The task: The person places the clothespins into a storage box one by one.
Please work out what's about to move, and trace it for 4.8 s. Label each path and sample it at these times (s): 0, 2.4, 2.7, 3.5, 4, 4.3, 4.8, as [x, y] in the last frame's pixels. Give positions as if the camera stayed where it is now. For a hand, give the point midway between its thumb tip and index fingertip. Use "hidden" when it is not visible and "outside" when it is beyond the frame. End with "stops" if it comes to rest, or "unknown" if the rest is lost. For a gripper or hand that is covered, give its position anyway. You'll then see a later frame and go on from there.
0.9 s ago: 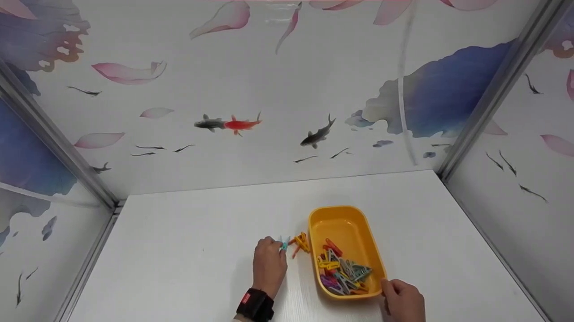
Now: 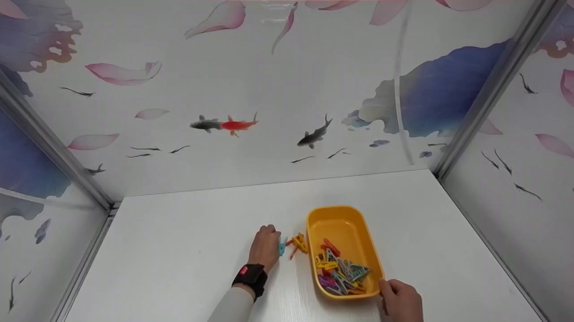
light blue clothespin: [283, 247] [318, 254] [330, 256] hidden hidden hidden hidden
left hand: [281, 238] [317, 259] [326, 261] unknown

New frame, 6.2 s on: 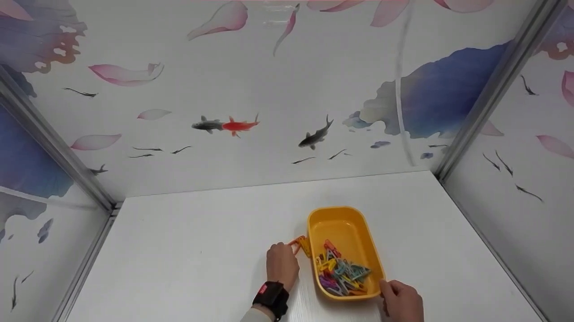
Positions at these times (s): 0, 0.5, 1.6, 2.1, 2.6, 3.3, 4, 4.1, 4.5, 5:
orange clothespin: [297, 243] [289, 241] [320, 240] [333, 251] [328, 251] stops
left hand: [294, 255] [288, 252] [321, 251] [332, 258] [319, 250] [304, 244] [300, 241] [300, 241] [301, 242] [297, 244]

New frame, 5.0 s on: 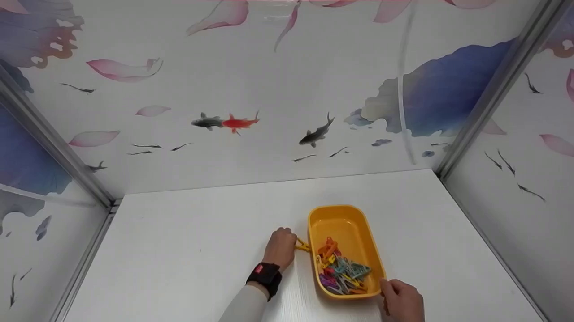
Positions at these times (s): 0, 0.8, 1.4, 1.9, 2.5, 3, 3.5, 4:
yellow clothespin: [302, 246] [293, 242] [300, 245] [319, 247] [338, 252] [356, 257] stops
left hand: [297, 242] [290, 245] [301, 251] [317, 254] [334, 256] [335, 253] [324, 257] [301, 259]

